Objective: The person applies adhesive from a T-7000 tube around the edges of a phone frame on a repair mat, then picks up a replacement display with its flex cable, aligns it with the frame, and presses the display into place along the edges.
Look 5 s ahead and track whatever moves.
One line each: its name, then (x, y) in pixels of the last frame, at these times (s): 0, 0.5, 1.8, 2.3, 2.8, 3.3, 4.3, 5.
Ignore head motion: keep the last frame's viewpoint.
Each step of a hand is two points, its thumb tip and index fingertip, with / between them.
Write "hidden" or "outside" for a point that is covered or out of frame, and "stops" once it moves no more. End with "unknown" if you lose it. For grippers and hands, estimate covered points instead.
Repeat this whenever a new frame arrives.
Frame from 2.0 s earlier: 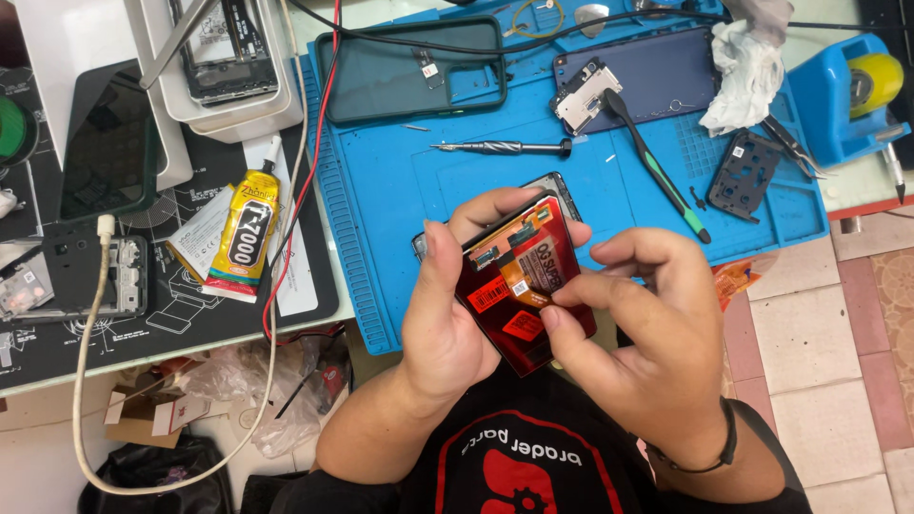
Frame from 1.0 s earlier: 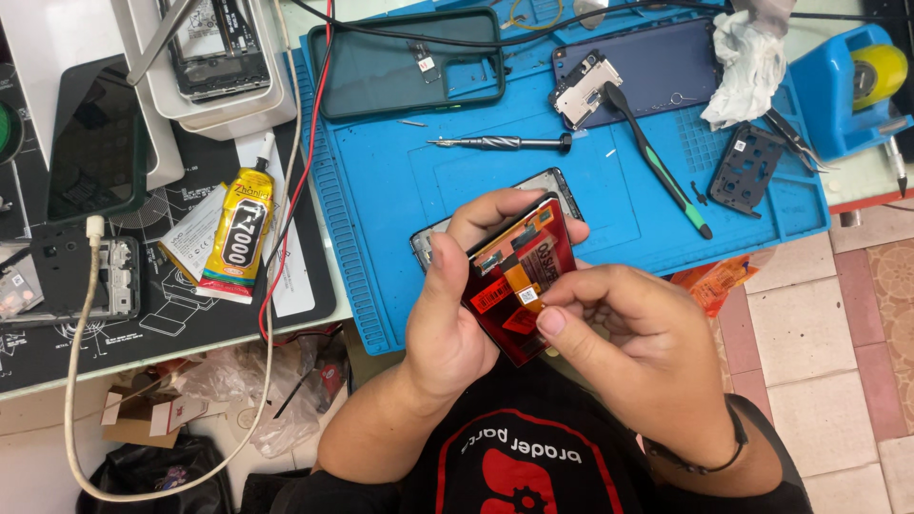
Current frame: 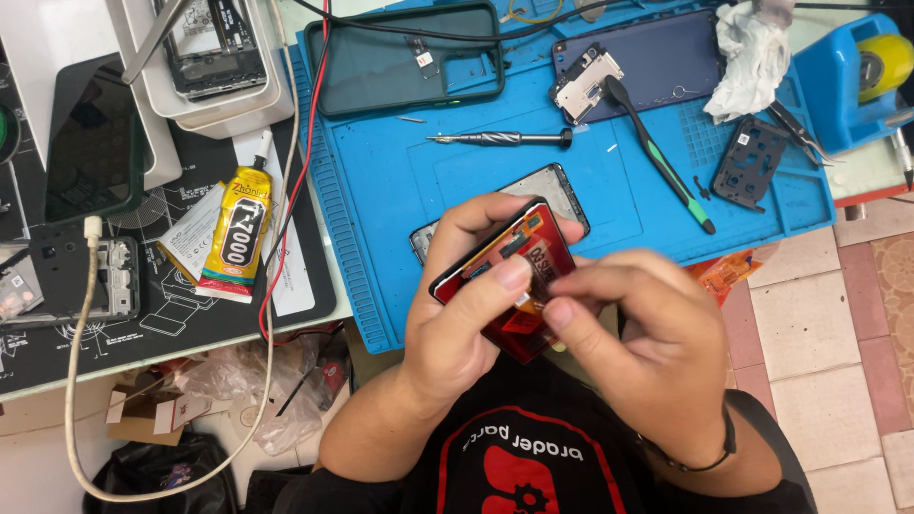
red-backed replacement phone display with flex cable: (511, 281) (521, 273) (546, 291) (543, 293) (544, 294) (537, 287) (525, 303) (535, 299)
left hand: (510, 268)/(519, 208) (484, 299)/(526, 234) (552, 336)/(561, 244) (545, 312)/(565, 262) (547, 303)/(568, 259) (541, 297)/(560, 252) (536, 296)/(551, 255) (541, 301)/(564, 256)
right hand: (553, 305)/(564, 277) (536, 272)/(563, 252) (566, 275)/(627, 247) (581, 286)/(632, 248) (589, 288)/(634, 241) (569, 284)/(640, 234) (561, 281)/(642, 228) (565, 292)/(624, 250)

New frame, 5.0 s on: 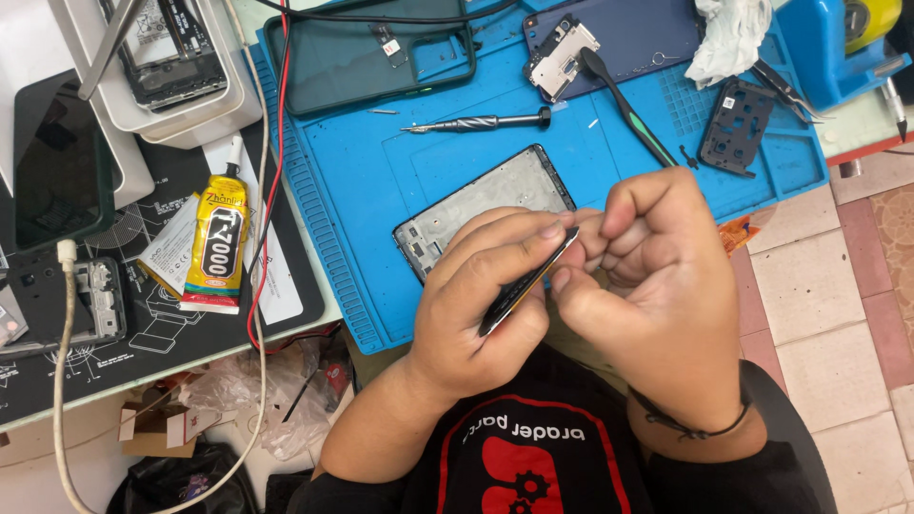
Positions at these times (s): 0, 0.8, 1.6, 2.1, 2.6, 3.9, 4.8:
red-backed replacement phone display with flex cable: (528, 283) (521, 271) (538, 296) (538, 303) (530, 294) (526, 301) (537, 304)
left hand: (535, 285)/(553, 237) (531, 281)/(541, 237) (549, 299)/(566, 249) (558, 302)/(572, 257) (540, 301)/(557, 252) (491, 382)/(536, 243) (502, 410)/(557, 244)
right hand: (559, 273)/(614, 226) (565, 275)/(592, 216) (580, 293)/(609, 256) (594, 293)/(610, 258) (588, 299)/(601, 257) (543, 316)/(537, 301) (546, 312)/(571, 304)

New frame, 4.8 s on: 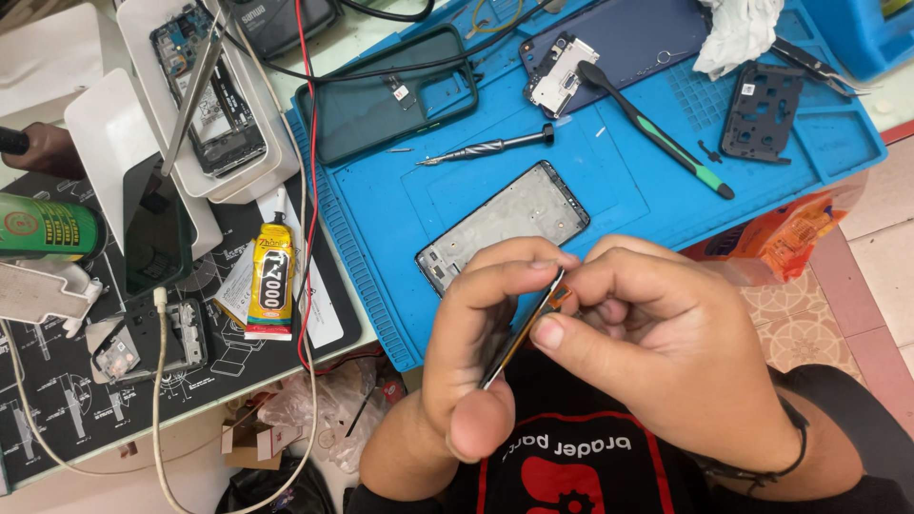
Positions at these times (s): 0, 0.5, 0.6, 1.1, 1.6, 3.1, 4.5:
red-backed replacement phone display with flex cable: (523, 327) (519, 350) (520, 351) (520, 364) (514, 319) (556, 298) (575, 308)
left hand: (463, 435)/(539, 266) (595, 421)/(540, 297) (589, 392)/(546, 296) (568, 382)/(557, 320) (482, 304)/(491, 257) (487, 269)/(529, 223) (501, 272)/(537, 229)
right hand: (541, 333)/(567, 323) (549, 348)/(568, 334) (552, 344)/(571, 330) (549, 355)/(585, 346) (546, 311)/(581, 293) (617, 283)/(614, 266) (637, 287)/(634, 270)

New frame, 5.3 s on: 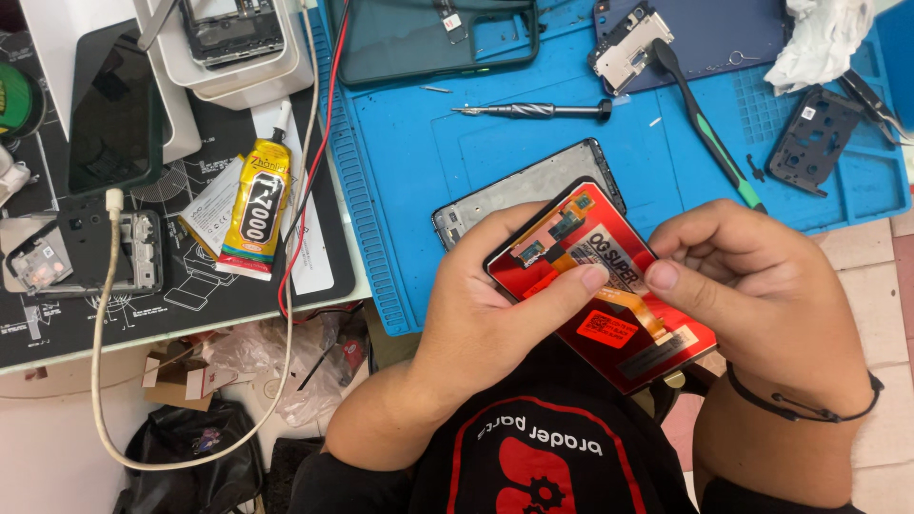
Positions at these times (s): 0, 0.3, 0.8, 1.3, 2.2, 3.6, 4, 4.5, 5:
red-backed replacement phone display with flex cable: (601, 287) (605, 280) (673, 184) (600, 132) (573, 148) (588, 161) (586, 163) (592, 158) (583, 163)
left hand: (593, 277)/(579, 221) (595, 270)/(580, 214) (527, 270)/(515, 164) (540, 271)/(511, 155) (557, 258)/(530, 191) (536, 247)/(546, 209) (564, 269)/(551, 194) (588, 283)/(550, 188) (603, 300)/(552, 202)
right hand: (661, 273)/(660, 255) (679, 267)/(671, 242) (804, 158)/(841, 83) (716, 169)/(714, 92) (647, 262)/(634, 162) (649, 285)/(651, 176) (628, 278)/(644, 176) (647, 270)/(646, 232) (636, 285)/(654, 265)

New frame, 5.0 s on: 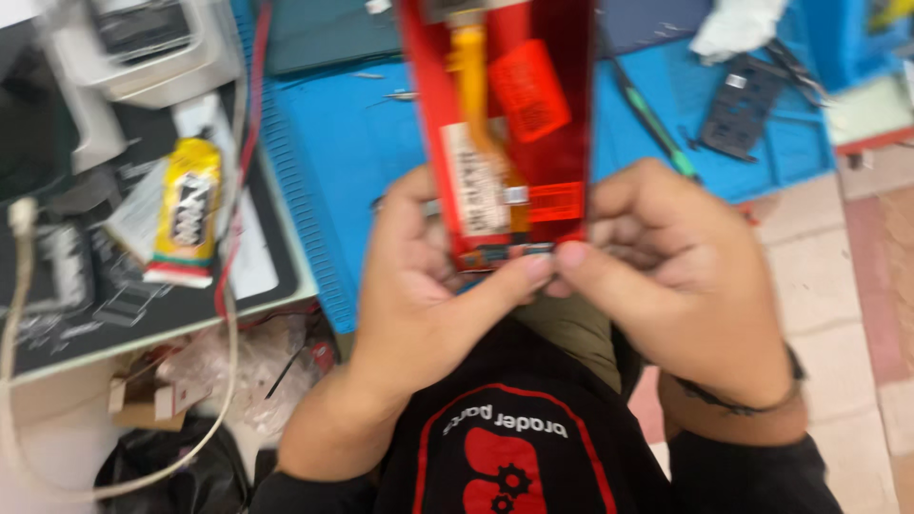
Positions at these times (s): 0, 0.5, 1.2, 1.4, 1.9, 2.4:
red-backed replacement phone display with flex cable: (503, 128) (378, 135) (504, 33) (750, 22) outside outside
left hand: (534, 269)/(478, 172) (503, 284)/(489, 243) (616, 236)/(593, 165) (815, 155)/(765, 89) outside outside
right hand: (567, 252)/(583, 230) (595, 266)/(590, 228) (902, 40)/(908, 30) (913, 49)/outside (895, 43)/(900, 44) outside

